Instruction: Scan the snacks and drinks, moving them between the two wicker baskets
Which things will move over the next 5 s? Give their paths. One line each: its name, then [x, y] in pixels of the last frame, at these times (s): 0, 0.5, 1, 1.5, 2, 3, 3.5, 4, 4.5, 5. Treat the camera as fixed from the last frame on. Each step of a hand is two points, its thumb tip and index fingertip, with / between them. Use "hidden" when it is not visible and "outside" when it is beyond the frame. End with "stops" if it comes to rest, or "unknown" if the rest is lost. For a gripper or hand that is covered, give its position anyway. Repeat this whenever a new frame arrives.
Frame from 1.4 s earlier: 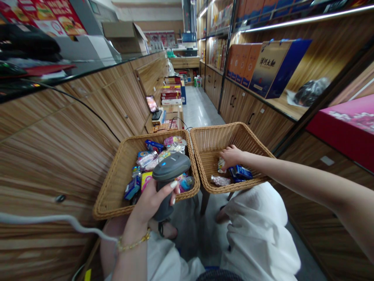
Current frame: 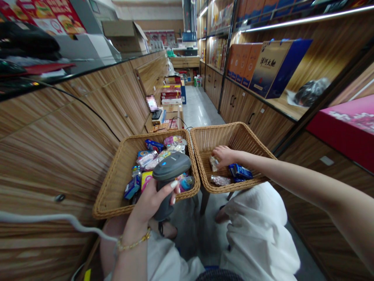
clear bottle of pale yellow candy: [214, 163] [216, 168] [216, 164] [214, 148] [211, 152] [209, 149] [206, 140] [179, 147] stops
right hand: [218, 169]/[212, 157] [218, 176]/[210, 161] [215, 171]/[213, 158] [218, 141]/[211, 150] [220, 144]/[210, 156] [215, 144]/[206, 153] [204, 141]/[203, 139] [183, 137]/[182, 135] [218, 151]/[215, 151] [238, 172]/[232, 162]

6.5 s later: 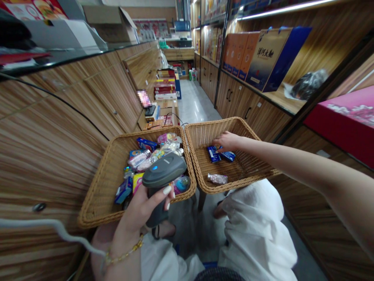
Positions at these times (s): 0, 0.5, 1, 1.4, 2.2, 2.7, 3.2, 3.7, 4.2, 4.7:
slim dark blue gum pack: [213, 154] [213, 155] [211, 157] [205, 153] [204, 157] [204, 157] [205, 155] [147, 155] stops
right hand: [217, 153]/[215, 146] [218, 163]/[208, 147] [216, 165]/[201, 149] [210, 164]/[198, 139] [207, 167]/[199, 142] [206, 167]/[200, 141] [207, 163]/[200, 135] [180, 149]/[162, 126] [227, 153]/[212, 145] [224, 162]/[221, 152]

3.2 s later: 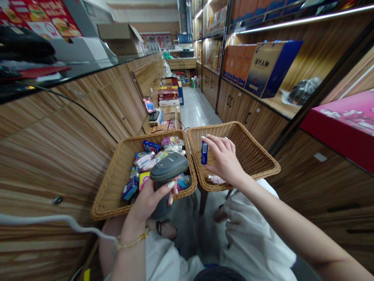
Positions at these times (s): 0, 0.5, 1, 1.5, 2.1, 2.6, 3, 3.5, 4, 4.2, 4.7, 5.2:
slim dark blue gum pack: [204, 152] [156, 151] [156, 151] [156, 151] [156, 151] [156, 151] [156, 151] [156, 151] [156, 151] [156, 151] [156, 151] hidden
blue gum box with light blue end: [225, 157] [225, 157] [225, 157] [222, 157] [215, 155] [211, 151] [202, 147] [201, 149] [200, 152] [201, 152] [179, 144] [163, 152]
right hand: [206, 162]/[200, 136] [183, 148]/[167, 128] [226, 154]/[212, 147] [223, 163]/[221, 154] [214, 163]/[213, 149] [213, 161]/[208, 143] [206, 160]/[201, 134] [204, 162]/[202, 136] [204, 164]/[199, 139] [204, 164]/[200, 139] [185, 156]/[172, 131] [199, 156]/[197, 155]

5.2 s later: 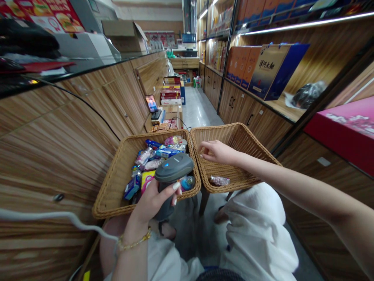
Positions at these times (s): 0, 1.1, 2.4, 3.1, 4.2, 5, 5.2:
clear bottle of pink candy: [220, 180] [218, 160] [211, 150] [210, 147] [165, 154] hidden hidden
left hand: [181, 184]/[179, 192] [180, 184]/[180, 191] [181, 184]/[181, 190] [181, 184]/[180, 192] [179, 185]/[179, 193] [181, 181]/[180, 188] [181, 178]/[181, 184]
right hand: [203, 157]/[202, 156] [214, 159]/[219, 155] [220, 154]/[215, 145] [220, 151]/[213, 143] [168, 148]/[166, 142] [233, 154]/[227, 165] [236, 151]/[231, 155]

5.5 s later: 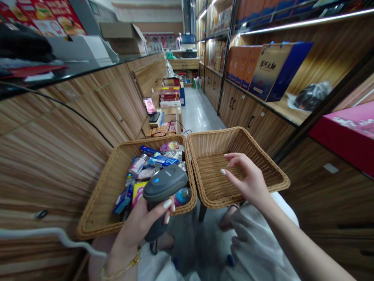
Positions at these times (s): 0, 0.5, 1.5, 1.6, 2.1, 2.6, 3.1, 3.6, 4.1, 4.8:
gray handheld barcode scanner: [164, 187] [162, 191] [160, 205] [159, 206] [122, 256] outside [33, 230] outside [45, 243] [77, 232]
blue gum box with light blue end: [164, 161] [164, 161] [164, 161] [164, 161] [164, 161] [164, 161] [164, 161] [164, 161] [164, 161] [158, 181]
left hand: [171, 200]/[172, 207] [170, 209]/[170, 215] [170, 223]/[168, 229] [171, 222]/[170, 227] [143, 280]/[147, 254] outside [64, 244]/[66, 241] [27, 258]/[49, 242] [59, 262]/[62, 258] [80, 256]/[85, 231]
right hand: [224, 170]/[230, 171] [183, 204]/[192, 213] [202, 201]/[215, 211] [203, 201]/[215, 212] [203, 203]/[213, 210] [203, 202]/[213, 209] [200, 203]/[211, 209] [191, 194]/[196, 197] [168, 182]/[165, 170] [169, 192]/[164, 182]

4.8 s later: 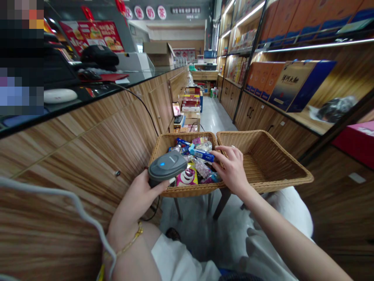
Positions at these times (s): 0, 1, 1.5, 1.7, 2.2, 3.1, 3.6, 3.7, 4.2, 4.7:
blue gum box with light blue end: [202, 155] [204, 154] [242, 174] stops
clear bottle of pink candy: [202, 168] [202, 168] [202, 168] [202, 168] [202, 168] [199, 163] [207, 159] stops
left hand: [172, 179]/[167, 171] [173, 182]/[167, 175] [173, 182]/[165, 177] [171, 182]/[164, 177] [171, 181]/[166, 174] [170, 181]/[167, 173] [175, 181]/[171, 174] [176, 182]/[171, 175] [180, 183]/[172, 179] [181, 184]/[173, 179]
right hand: [214, 161]/[209, 154] [217, 159]/[212, 152] [229, 156]/[226, 150] [214, 166]/[207, 156] [206, 171]/[193, 155] [201, 168]/[196, 160] [206, 166]/[204, 156] [205, 166]/[206, 159] [208, 165]/[212, 147] [209, 166]/[214, 149]

